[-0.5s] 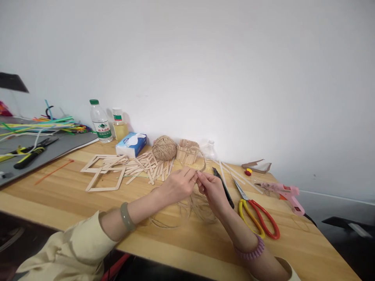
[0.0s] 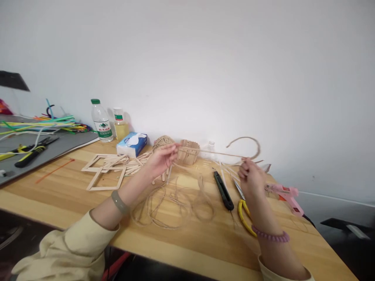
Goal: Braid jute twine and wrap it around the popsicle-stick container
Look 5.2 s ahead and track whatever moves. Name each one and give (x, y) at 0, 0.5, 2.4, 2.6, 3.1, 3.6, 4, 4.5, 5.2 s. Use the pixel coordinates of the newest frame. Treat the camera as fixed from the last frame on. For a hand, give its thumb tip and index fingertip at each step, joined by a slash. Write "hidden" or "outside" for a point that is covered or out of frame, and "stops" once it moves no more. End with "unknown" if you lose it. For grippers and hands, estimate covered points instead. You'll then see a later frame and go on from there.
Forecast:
braided jute twine with loose strands: (243, 159) (277, 158) (177, 207) (188, 188) (191, 188) (190, 188) (192, 186) (193, 185) (194, 181)
left hand: (177, 149)/(180, 146) (151, 132)/(156, 139) (178, 134)/(180, 150) (182, 142)/(185, 155) (192, 198)/(188, 198) (188, 190)/(180, 195) (190, 189)/(190, 192) (195, 190)/(192, 187) (191, 181)/(188, 186)
right hand: (246, 157)/(245, 164) (266, 158)/(266, 162) (176, 215)/(186, 226) (187, 190)/(190, 201) (189, 188)/(195, 199) (189, 191)/(194, 199) (192, 187)/(195, 195) (194, 186)/(199, 194) (196, 183)/(201, 189)

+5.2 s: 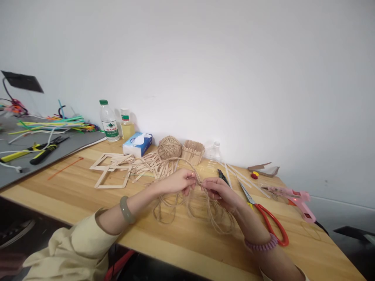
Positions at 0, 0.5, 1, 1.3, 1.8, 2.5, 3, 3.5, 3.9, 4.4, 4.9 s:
left hand: (196, 182)/(194, 187) (198, 177)/(192, 186) (194, 168)/(190, 172) (200, 177)/(195, 183) (200, 176)/(195, 182) (202, 176)/(197, 182) (201, 177)/(196, 183) (199, 174)/(199, 180) (202, 179)/(197, 185) (202, 181)/(199, 184) (202, 177)/(191, 184)
right hand: (202, 184)/(207, 191) (205, 179)/(206, 186) (195, 193)/(195, 195) (201, 179)/(197, 174) (202, 177)/(200, 180) (200, 179)/(201, 182) (204, 176)/(204, 183) (204, 176)/(205, 181) (202, 176)/(204, 181) (200, 177)/(200, 179) (197, 186)/(200, 195)

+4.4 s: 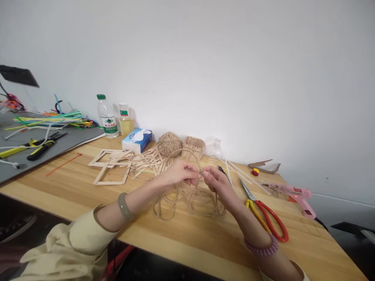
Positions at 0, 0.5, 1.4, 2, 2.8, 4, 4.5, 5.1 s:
braided jute twine with loose strands: (201, 173) (199, 177) (197, 180) (190, 170) (112, 122) (208, 170) (202, 170) (201, 174)
left hand: (203, 177)/(200, 180) (203, 173)/(191, 181) (199, 183)/(194, 184) (196, 165)/(192, 168) (104, 118)/(103, 122) (208, 175)/(204, 180) (203, 171)/(200, 172) (200, 175)/(198, 177)
right hand: (201, 173)/(201, 176) (198, 183)/(200, 192) (198, 185)/(207, 195) (201, 187)/(194, 183) unknown

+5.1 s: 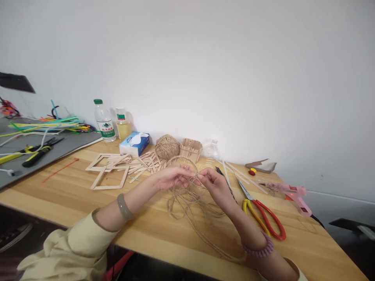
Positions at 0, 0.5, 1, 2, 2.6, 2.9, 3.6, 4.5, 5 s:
braided jute twine with loose strands: (197, 175) (198, 172) (200, 172) (197, 177) (196, 176) (197, 178) (198, 175) (114, 99) (109, 104)
left hand: (197, 176)/(195, 178) (197, 175)/(199, 176) (193, 174)/(201, 174) (197, 176)/(195, 181) (199, 176)/(194, 179) (198, 180)/(192, 185) (201, 170)/(192, 176) (108, 99)/(110, 103) unknown
right hand: (198, 174)/(198, 180) (199, 172)/(198, 175) (199, 172)/(198, 179) (197, 181)/(199, 189) (195, 179)/(194, 187) (198, 178)/(197, 187) (198, 177)/(204, 185) (307, 168)/(305, 182) outside/(368, 209)

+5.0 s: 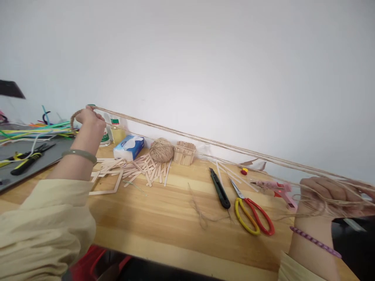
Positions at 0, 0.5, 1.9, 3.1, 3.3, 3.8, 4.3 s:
braided jute twine with loose strands: (103, 109) hidden (186, 168) (201, 169) (202, 168) (202, 169) (198, 171)
right hand: outside/(337, 200) (264, 159)/(253, 162) (190, 185)/(186, 184) (201, 165)/(200, 172) (204, 165)/(203, 171) (203, 165)/(203, 172) (199, 170)/(199, 175)

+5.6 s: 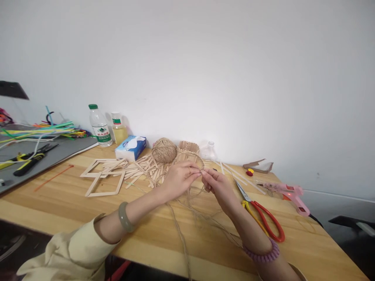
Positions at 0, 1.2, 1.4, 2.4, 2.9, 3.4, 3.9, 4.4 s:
braided jute twine with loose strands: (202, 172) (199, 173) (200, 173) (189, 181) (178, 190) (175, 200) (177, 201) (194, 187)
left hand: (200, 173)/(204, 174) (196, 173)/(198, 181) (196, 172)/(200, 179) (191, 158)/(187, 165) (172, 132)/(176, 139) (185, 136)/(187, 145) (188, 145)/(188, 150) (190, 148)/(188, 152)
right hand: (201, 171)/(204, 181) (199, 175)/(202, 185) (201, 174)/(201, 184) (188, 189)/(194, 202) (179, 206)/(189, 218) (173, 221)/(183, 234) (176, 229)/(179, 242) (194, 197)/(196, 210)

